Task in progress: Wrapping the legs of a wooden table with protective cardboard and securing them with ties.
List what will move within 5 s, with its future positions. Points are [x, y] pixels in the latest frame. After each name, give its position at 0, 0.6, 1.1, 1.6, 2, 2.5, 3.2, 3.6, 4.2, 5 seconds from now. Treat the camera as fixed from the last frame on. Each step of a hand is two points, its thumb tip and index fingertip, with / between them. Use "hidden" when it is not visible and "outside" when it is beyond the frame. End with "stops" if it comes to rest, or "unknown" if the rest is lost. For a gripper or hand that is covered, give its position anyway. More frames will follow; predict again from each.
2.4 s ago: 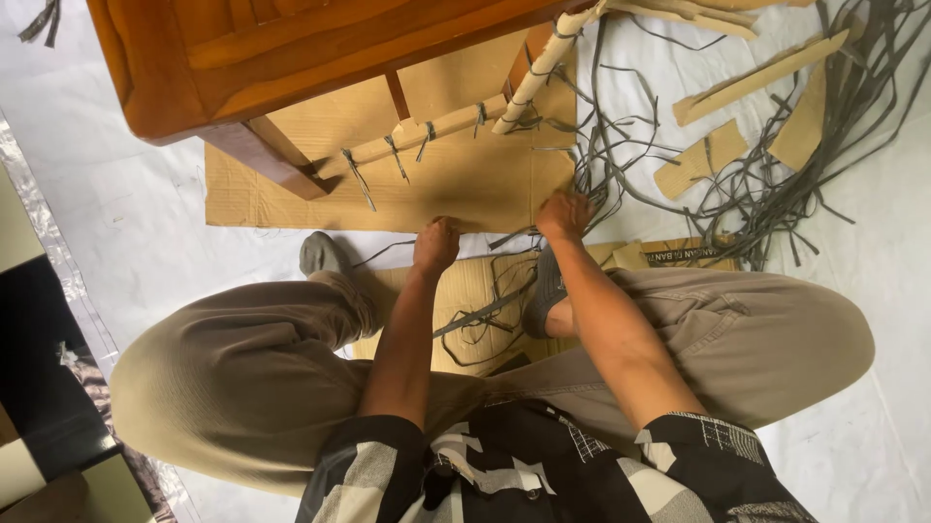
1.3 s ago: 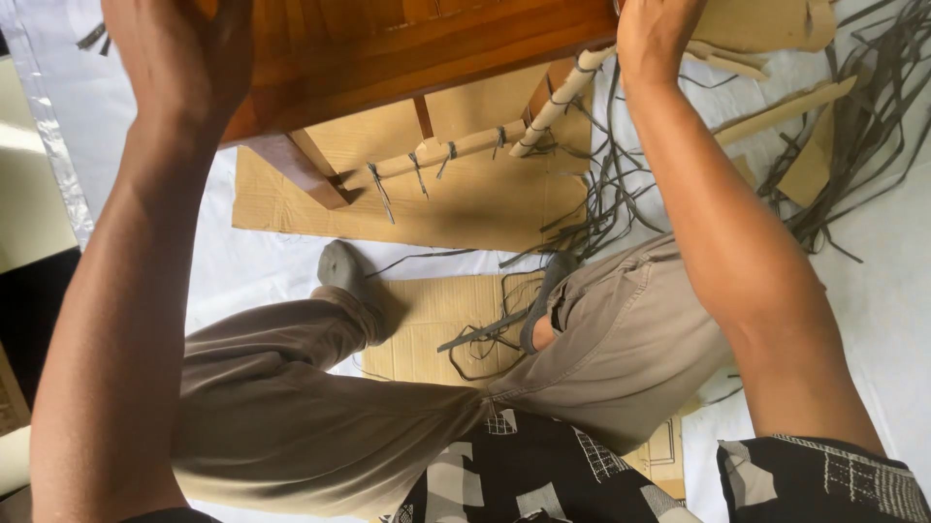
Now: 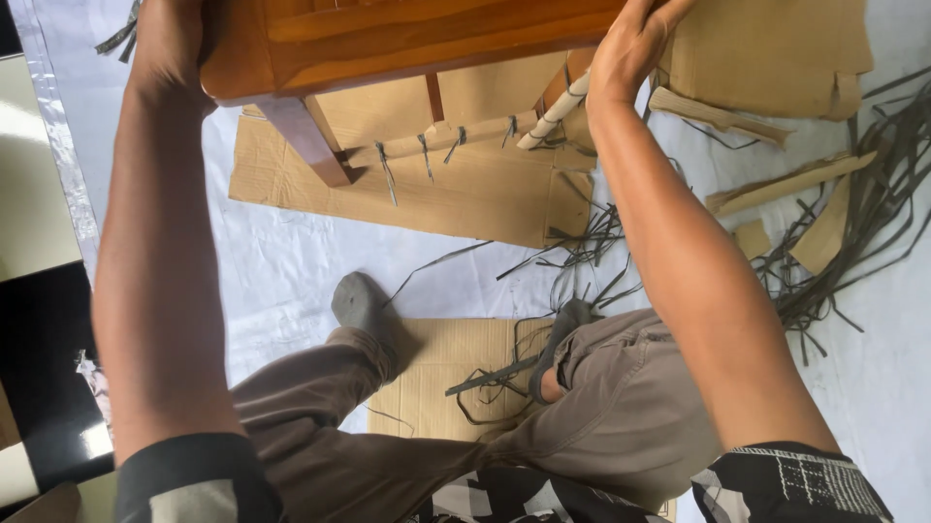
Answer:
wooden table: [415, 41] [394, 57] [384, 74] [398, 79] [413, 77] [404, 73] [339, 28] stops
large flat cardboard sheet: [419, 167] [439, 159] [425, 178] [418, 183] [386, 176] [370, 182] [423, 146] stops
left hand: outside [212, 27]/[242, 12] [258, 94]/[280, 89] [293, 108]/[289, 71] [364, 115]/[344, 77] [416, 145]/[398, 118] [465, 240]/[453, 237] [517, 291]/[518, 291] [555, 289]/[558, 284] [545, 293]/[542, 257]

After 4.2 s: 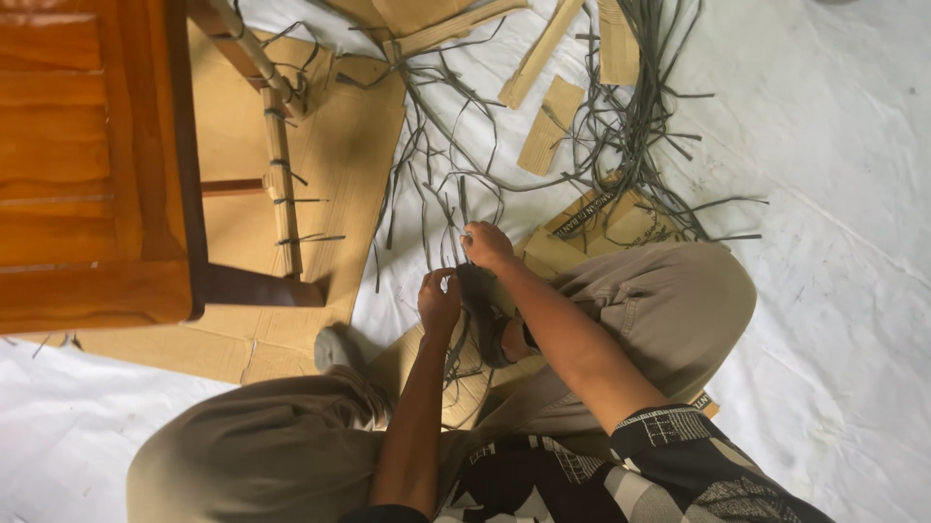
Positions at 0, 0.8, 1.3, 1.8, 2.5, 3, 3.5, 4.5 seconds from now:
long folded cardboard strip: [541, 51] [541, 51] [555, 31] [443, 98] [207, 400] [226, 437] [182, 437] [208, 362]
left hand: [452, 279]/[452, 273] [456, 281]/[433, 251] [455, 278]/[432, 249] [404, 260]/[396, 244] [325, 313]/[269, 291] [298, 336]/[269, 339] [236, 353]/[156, 374] [249, 322]/[184, 325]
right hand: [466, 237]/[465, 230] [506, 132]/[519, 106] [514, 135]/[531, 112] [409, 196]/[406, 175] [230, 306]/[262, 325] [264, 326]/[265, 307] [237, 357]/[246, 331] [308, 304]/[312, 292]

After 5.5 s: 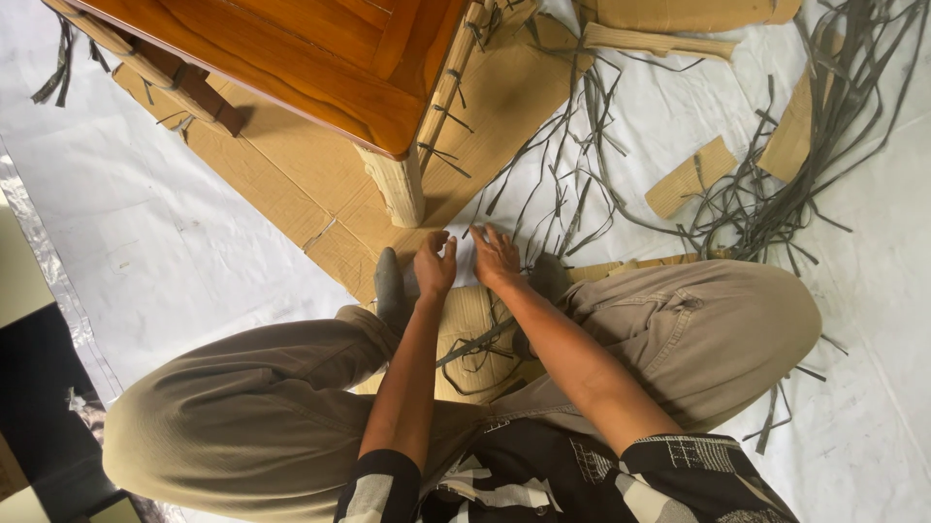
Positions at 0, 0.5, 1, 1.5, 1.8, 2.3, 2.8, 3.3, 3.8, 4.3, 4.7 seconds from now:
long folded cardboard strip: [399, 186] [399, 186] [399, 186] [399, 186] [399, 186] [399, 186] [392, 173] [389, 187] [385, 191] [387, 185] [379, 185]
thin dark tie: [480, 206] [482, 216] [452, 251] [485, 228] [493, 205] [456, 145] [424, 160] [368, 170] [358, 163] [382, 173] [395, 187]
left hand: [452, 239]/[447, 235] [459, 249]/[456, 244] [449, 237]/[452, 234] [469, 260]/[471, 258] [463, 257]/[461, 253] [430, 180]/[349, 163] [420, 178]/[371, 135] [357, 167]/[359, 125] [339, 142]/[336, 140] [365, 179]/[369, 178] [374, 188]/[375, 189]
right hand: [482, 260]/[475, 231] [475, 265]/[483, 233] [447, 268]/[445, 269] [490, 195]/[484, 196] [502, 181]/[498, 177] [457, 151]/[450, 139] [412, 167]/[414, 163] [364, 186]/[398, 160] [371, 182]/[403, 156] [385, 175]/[415, 160] [401, 193]/[404, 195]

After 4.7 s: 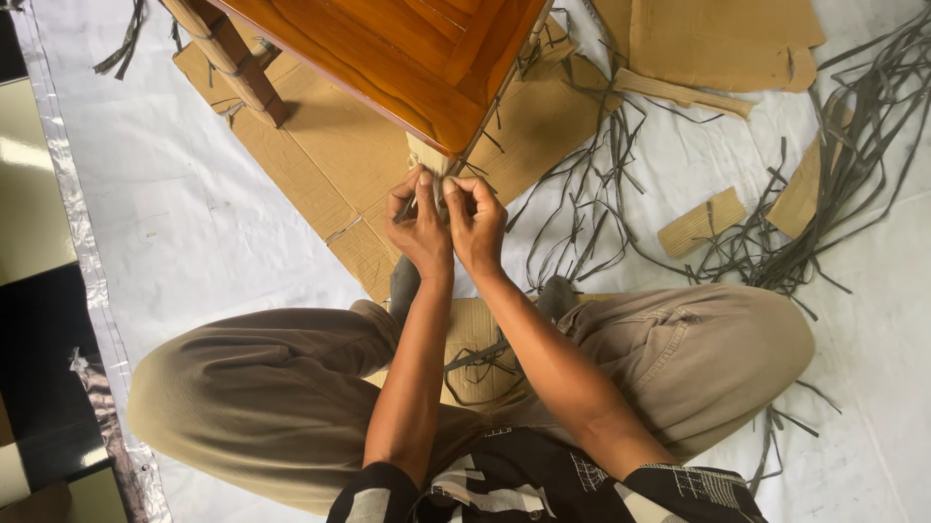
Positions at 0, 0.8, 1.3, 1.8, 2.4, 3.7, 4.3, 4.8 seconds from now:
left hand: [424, 177]/[423, 179] [433, 195]/[430, 196] [450, 211]/[446, 205] [455, 202]/[451, 198] [449, 189]/[447, 188] [435, 197]/[436, 203] [425, 174]/[436, 177] [428, 178]/[434, 182]
right hand: [447, 185]/[448, 188] [441, 183]/[440, 181] [428, 190]/[429, 187] [440, 192]/[435, 193] [461, 211]/[449, 208] [455, 192]/[437, 184] [441, 185]/[437, 192] [448, 183]/[447, 182]

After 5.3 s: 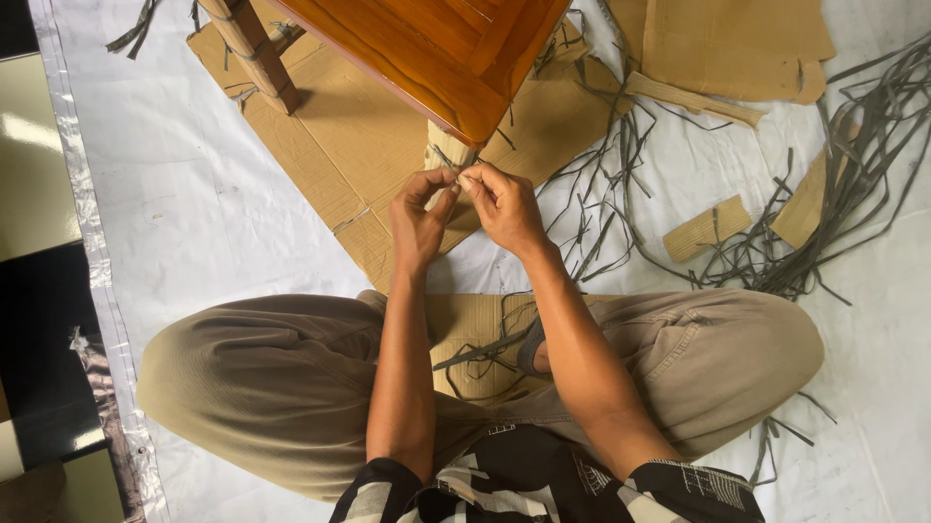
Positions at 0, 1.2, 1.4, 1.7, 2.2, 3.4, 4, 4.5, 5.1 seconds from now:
left hand: [460, 191]/[455, 178] [433, 185]/[432, 186] [442, 200]/[440, 200] [438, 197]/[438, 196] [430, 190]/[440, 185] [455, 185]/[461, 173] stops
right hand: [465, 179]/[460, 183] [480, 164]/[475, 167] [482, 163]/[476, 167] [482, 162]/[479, 165] [476, 174]/[467, 169] [464, 178]/[463, 174] [463, 178]/[467, 176] [465, 177]/[475, 178] [469, 177]/[462, 171]

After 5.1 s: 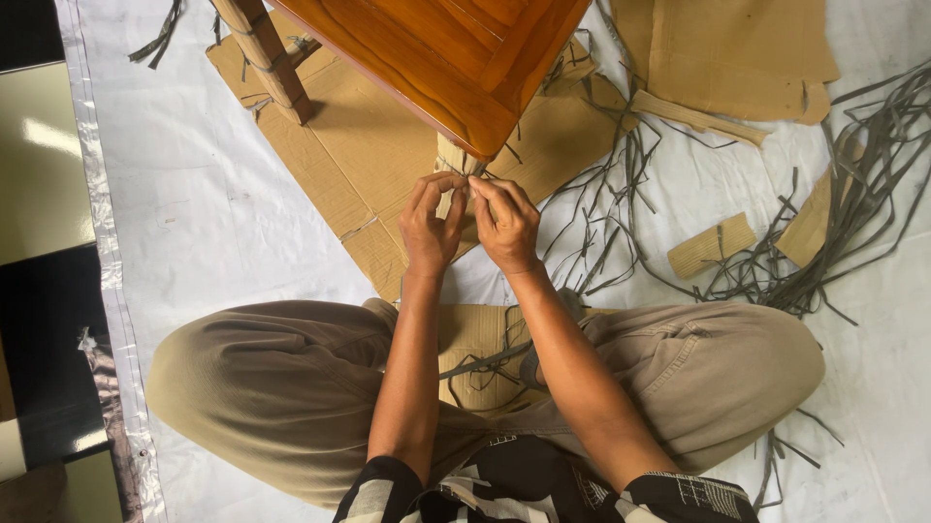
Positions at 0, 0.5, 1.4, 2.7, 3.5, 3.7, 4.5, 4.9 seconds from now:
thin dark tie: hidden hidden hidden [561, 235] [561, 235] [561, 235] [561, 251] [570, 280]
left hand: [461, 187]/[464, 186] [459, 184]/[457, 181] [455, 186]/[458, 182] [469, 178]/[445, 169] [465, 211]/[449, 218] [483, 246]/[474, 250] [513, 288]/[507, 286] [520, 291]/[515, 289]
right hand: [476, 185]/[469, 179] [472, 191]/[468, 186] [470, 188]/[468, 184] [470, 207]/[471, 210] [481, 229]/[481, 228] [516, 238]/[523, 230] [558, 270]/[562, 262] [576, 253]/[576, 244]

